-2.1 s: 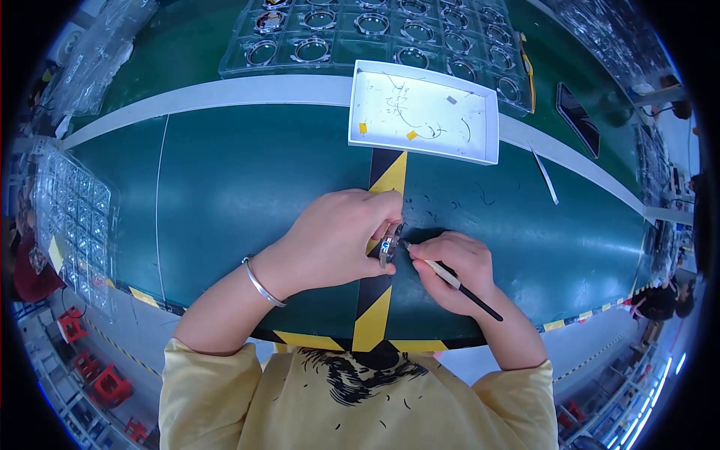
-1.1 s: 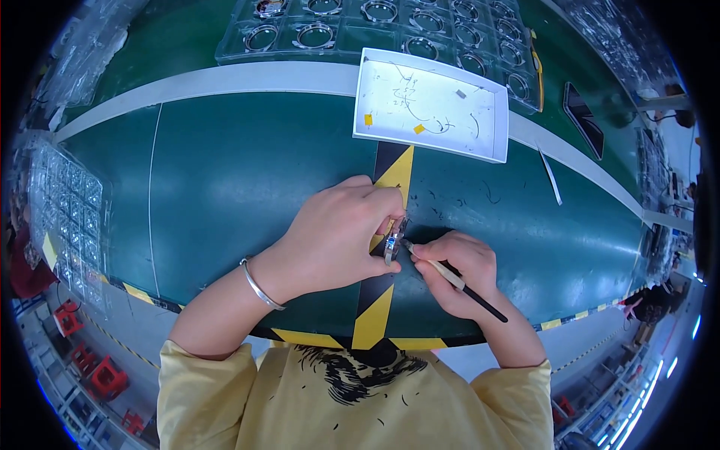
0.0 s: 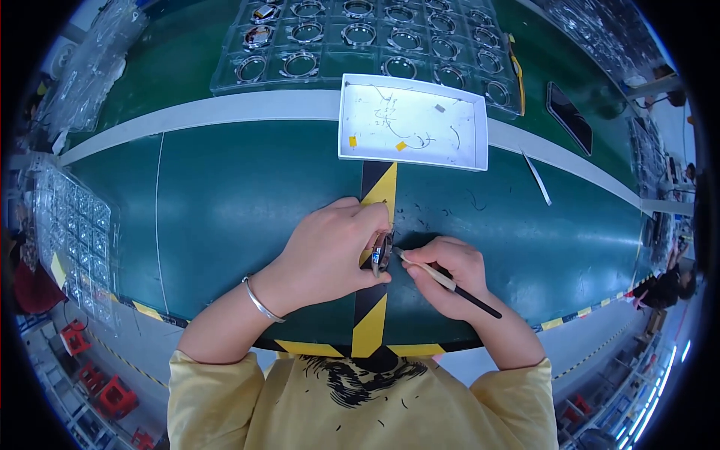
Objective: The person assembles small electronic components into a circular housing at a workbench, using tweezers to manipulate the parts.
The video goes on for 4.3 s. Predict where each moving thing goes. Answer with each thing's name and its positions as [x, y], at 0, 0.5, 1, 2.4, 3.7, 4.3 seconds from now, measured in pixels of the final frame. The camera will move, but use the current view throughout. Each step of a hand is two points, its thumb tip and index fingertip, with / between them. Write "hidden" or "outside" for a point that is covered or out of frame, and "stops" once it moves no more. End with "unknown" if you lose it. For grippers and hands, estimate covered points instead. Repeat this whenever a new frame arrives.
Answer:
silver metal watch case: [381, 253] [345, 249] hidden [373, 261] [370, 234] [450, 190]
craft knife with black and cream handle: [449, 283] [376, 291] hidden hidden [391, 301] [473, 281]
left hand: [383, 277]/[378, 238] [360, 284]/[352, 245] [337, 252]/[352, 224] [381, 292]/[381, 249] [366, 261]/[380, 228] [448, 247]/[461, 167]
right hand: [413, 268]/[407, 258] [378, 277]/[374, 266] [365, 275]/[366, 268] [372, 281]/[371, 275] [393, 278]/[402, 270] [456, 254]/[467, 252]

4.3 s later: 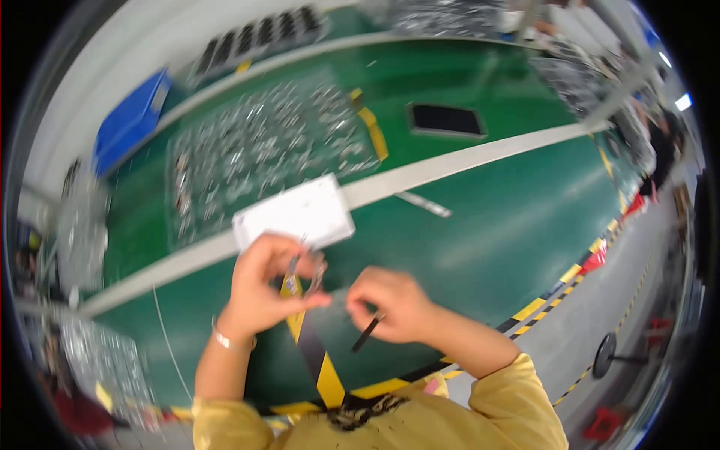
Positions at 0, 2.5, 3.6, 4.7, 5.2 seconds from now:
silver metal watch case: hidden hidden [333, 264] [332, 290] [322, 300]
craft knife with black and cream handle: [374, 322] [597, 167] [341, 292] [346, 301] [333, 320]
left hand: [330, 308]/[304, 253] [285, 96]/[277, 95] [330, 269]/[326, 244] [326, 304]/[321, 280] [314, 304]/[312, 285]
right hand: [350, 308]/[352, 304] [625, 216]/[616, 162] [344, 290]/[347, 280] [344, 308]/[346, 301] [337, 317]/[335, 308]

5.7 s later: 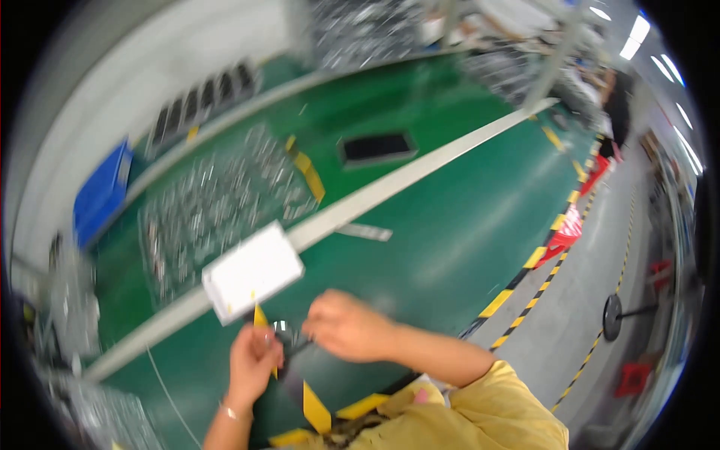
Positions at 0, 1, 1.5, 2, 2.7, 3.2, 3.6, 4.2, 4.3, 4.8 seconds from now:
silver metal watch case: [282, 333] [280, 345] [283, 351] [277, 346] [282, 345] [283, 344] [284, 344] [283, 344] [283, 343] [293, 344]
craft knife with black and cream handle: [309, 340] [345, 277] [322, 323] [309, 327] [328, 327] stops
left hand: [279, 348]/[272, 336] [283, 369]/[265, 327] [282, 367]/[273, 336] [276, 359]/[268, 330] [282, 358]/[275, 328] [283, 357]/[275, 328] [283, 357]/[275, 328] [281, 356]/[275, 326] [282, 356]/[276, 326] [296, 359]/[286, 328]
right hand: [316, 337]/[308, 332] [343, 294]/[339, 288] [322, 324]/[306, 310] [310, 330]/[303, 321] [308, 342]/[310, 338] [308, 349]/[310, 344] [309, 350]/[311, 345] [302, 345]/[303, 338] [301, 346]/[303, 340] [306, 355]/[306, 350]

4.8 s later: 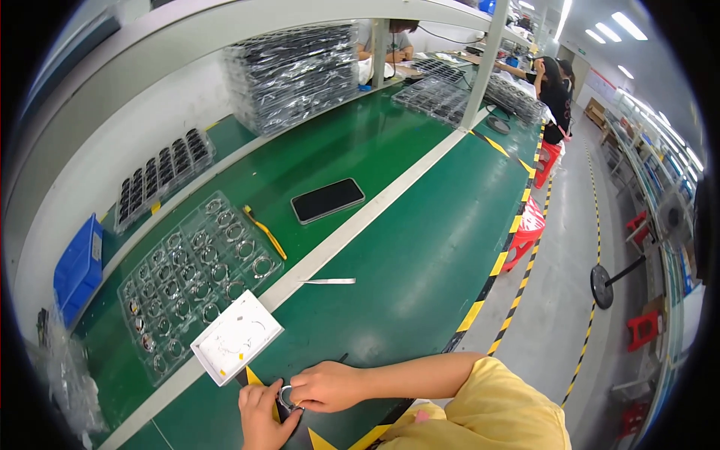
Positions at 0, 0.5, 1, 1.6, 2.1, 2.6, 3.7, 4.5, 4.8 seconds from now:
silver metal watch case: [290, 398] [297, 407] [305, 393] stops
craft knife with black and cream handle: [318, 379] [325, 391] [332, 379] [328, 385] [329, 386] [330, 384] [330, 383] stops
left hand: [297, 411]/[280, 385] [301, 419]/[285, 393] [310, 410]/[293, 382] [314, 410]/[298, 387] [315, 411]/[298, 389] [315, 408]/[298, 388] stops
right hand: [305, 405]/[304, 401] [308, 417]/[309, 412] [320, 396]/[308, 397] stops

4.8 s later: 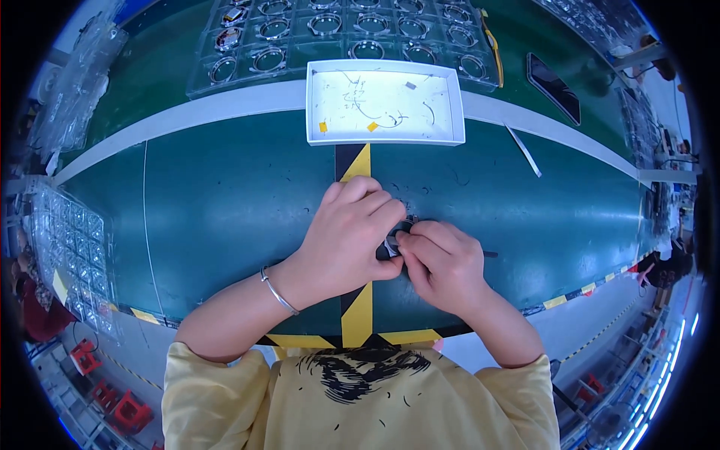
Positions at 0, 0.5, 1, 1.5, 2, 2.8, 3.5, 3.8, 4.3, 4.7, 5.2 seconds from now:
silver metal watch case: [401, 238] [397, 234] [396, 222] [376, 225] stops
craft knife with black and cream handle: [443, 247] [442, 242] [443, 235] [419, 236] [417, 230] [414, 234] [412, 225] [414, 231] stops
left hand: [392, 254]/[396, 223] [388, 252]/[395, 218] [389, 244]/[390, 211] [373, 251]/[384, 210] [366, 243]/[376, 202] [368, 245]/[374, 208] [369, 241]/[381, 199] [368, 245]/[383, 205] [365, 243]/[374, 208] stops
right hand: [407, 249]/[402, 241] [405, 243]/[402, 238] [403, 234]/[397, 225] [377, 239]/[379, 234] [372, 246]/[377, 239] [370, 243]/[373, 235] stops

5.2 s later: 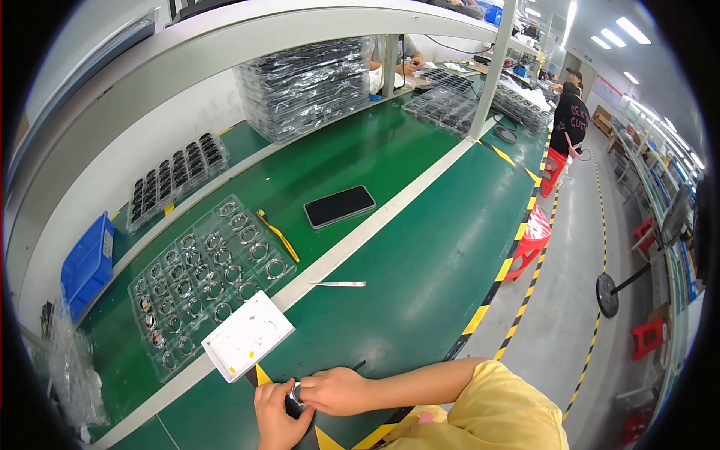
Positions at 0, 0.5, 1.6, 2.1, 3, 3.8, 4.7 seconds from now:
right hand: [311, 403]/[309, 399] [324, 398]/[319, 396] [321, 394]/[313, 395] [320, 391]/[313, 391] [324, 393]/[317, 393] [321, 390]/[315, 391] [324, 397]/[316, 396]

